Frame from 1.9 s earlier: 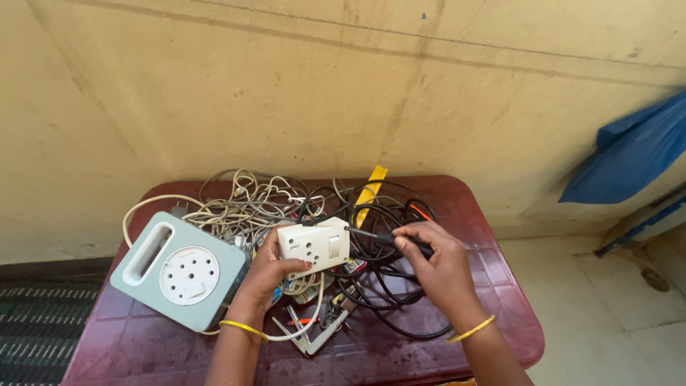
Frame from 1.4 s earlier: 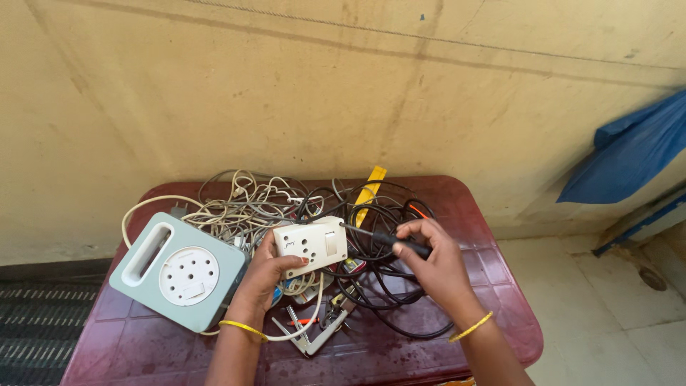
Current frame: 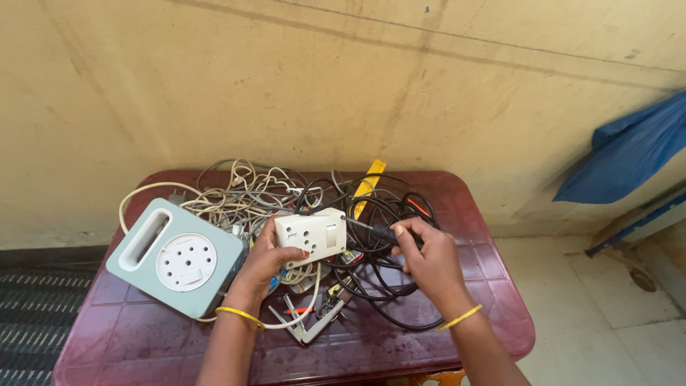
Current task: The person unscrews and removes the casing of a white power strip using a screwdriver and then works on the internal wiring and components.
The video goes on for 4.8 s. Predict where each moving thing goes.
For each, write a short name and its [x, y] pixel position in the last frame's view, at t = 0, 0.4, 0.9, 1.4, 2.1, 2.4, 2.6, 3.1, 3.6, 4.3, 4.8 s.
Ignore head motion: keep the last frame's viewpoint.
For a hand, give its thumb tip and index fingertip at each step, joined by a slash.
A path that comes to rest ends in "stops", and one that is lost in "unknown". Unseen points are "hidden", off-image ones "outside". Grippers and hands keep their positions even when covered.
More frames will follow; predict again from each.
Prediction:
black-handled screwdriver: [384, 233] [408, 209] [382, 225] [382, 227] [382, 230] [384, 230] [386, 230] [382, 232] [384, 242] [397, 223] [384, 234]
left hand: [303, 254]/[292, 216] [301, 253]/[294, 223] [300, 252]/[294, 222] [300, 253]/[295, 222] [304, 256]/[295, 222] [302, 254]/[295, 224] [304, 254]/[295, 225] [304, 255]/[295, 222] [311, 270]/[303, 225] [304, 257]/[295, 226] [304, 255]/[294, 226]
right hand: [400, 233]/[395, 233] [418, 224]/[416, 207] [394, 236]/[393, 219] [392, 240]/[390, 222] [393, 237]/[393, 225] [401, 246]/[394, 223] [403, 245]/[397, 223] [396, 246]/[389, 225] [389, 245]/[394, 232] [409, 236]/[406, 223] [394, 247]/[394, 230]

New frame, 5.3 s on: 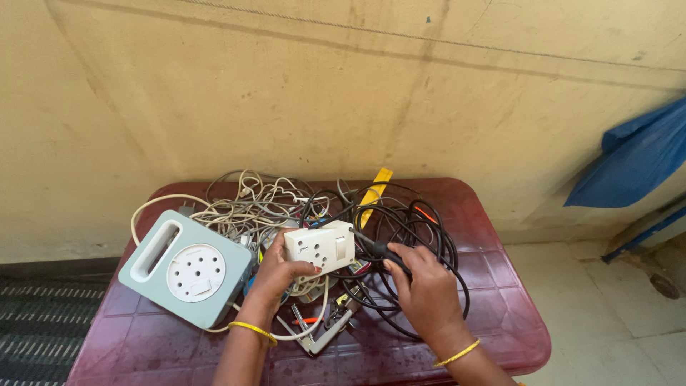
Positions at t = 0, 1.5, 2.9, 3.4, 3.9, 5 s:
white power strip with switch: [319, 249] [325, 250] [329, 249] [328, 248] [324, 246] [314, 235]
black-handled screwdriver: [381, 250] [343, 275] [360, 267] [355, 268] [350, 266] [333, 287]
left hand: [314, 270]/[305, 234] [320, 270]/[310, 240] [330, 276]/[312, 236] [328, 272]/[305, 233] [324, 267]/[305, 233] [299, 235]/[296, 224]
right hand: [389, 263]/[392, 246] [353, 294]/[351, 268] [377, 267]/[371, 264] [367, 284]/[370, 263] [375, 267]/[370, 273] [351, 310]/[343, 288]

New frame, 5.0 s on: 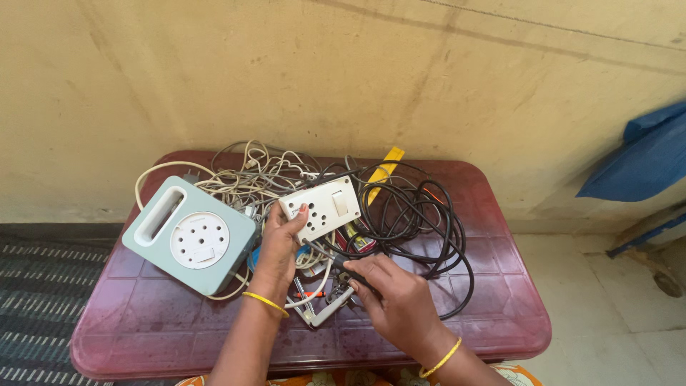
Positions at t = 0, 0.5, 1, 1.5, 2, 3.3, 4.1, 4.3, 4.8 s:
black-handled screwdriver: [339, 261] [337, 268] [344, 256] [342, 257] [342, 270] [341, 259] [344, 258] [355, 255] [344, 262]
left hand: [305, 208]/[302, 198] [310, 208]/[292, 195] [303, 205]/[293, 196] [302, 207]/[294, 200] [311, 212]/[294, 199] [305, 211]/[296, 204] [304, 211]/[291, 203] stops
right hand: [356, 285]/[349, 263] [345, 285]/[349, 270] [366, 259]/[364, 254] [362, 278]/[363, 260] [357, 269]/[354, 279] [362, 282]/[349, 261] [365, 260]/[354, 257] [363, 267]/[359, 247] [353, 281]/[347, 257]

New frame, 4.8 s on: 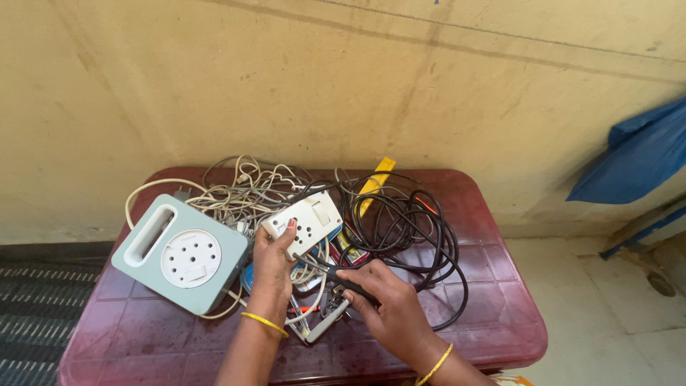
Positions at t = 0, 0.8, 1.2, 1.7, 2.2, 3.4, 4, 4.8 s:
black-handled screwdriver: [337, 276] [330, 284] [341, 279] [336, 275] [344, 277] [355, 263] [335, 278] [329, 278]
left hand: [294, 224]/[283, 218] [305, 232]/[284, 217] [301, 235]/[283, 218] [301, 231]/[286, 219] [306, 234]/[287, 216] [296, 227]/[285, 217] stops
right hand: [346, 294]/[340, 270] [340, 303]/[336, 282] [352, 291]/[350, 273] [361, 302]/[346, 278] [362, 271]/[351, 276] [369, 275]/[366, 262] [347, 301]/[341, 278] [342, 306]/[335, 280]

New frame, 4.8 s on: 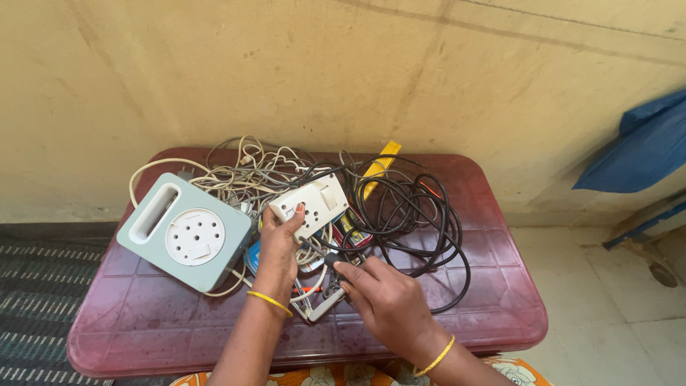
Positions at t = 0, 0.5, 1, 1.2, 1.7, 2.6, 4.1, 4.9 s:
black-handled screwdriver: [333, 259] [332, 262] [352, 253] [357, 247] [338, 265] [346, 251] stops
right hand: [345, 288]/[339, 262] [345, 289]/[337, 265] [365, 255]/[358, 249] [371, 259]/[372, 240] [350, 281]/[348, 263] [374, 267]/[359, 249] [360, 262]/[360, 246] [358, 251]/[362, 273]

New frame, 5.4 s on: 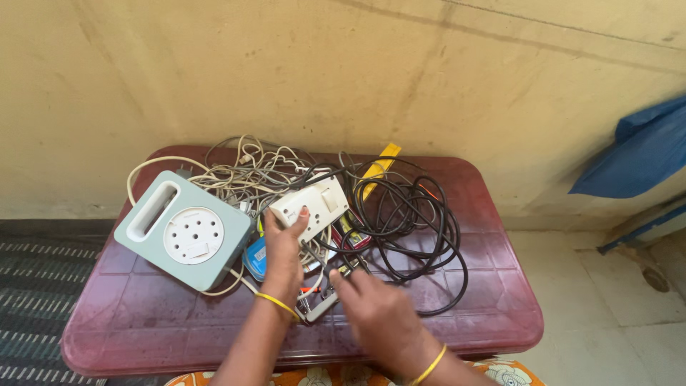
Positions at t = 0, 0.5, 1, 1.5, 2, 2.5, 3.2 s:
white power strip with switch: [310, 205] [319, 206] [313, 209] [314, 207] [306, 214] [312, 223] [314, 223]
black-handled screwdriver: [333, 272] [352, 268] [347, 262] [343, 269] [388, 222] stops
left hand: [307, 211]/[295, 202] [320, 218]/[302, 205] [308, 216]/[295, 204] [316, 219]/[295, 204] [294, 213]/[289, 204] [301, 222]/[298, 209] [304, 224]/[299, 208]
right hand: [348, 300]/[335, 272] [368, 263]/[359, 266] [360, 280]/[353, 262] [351, 284]/[355, 269] [397, 238]/[394, 220] stops

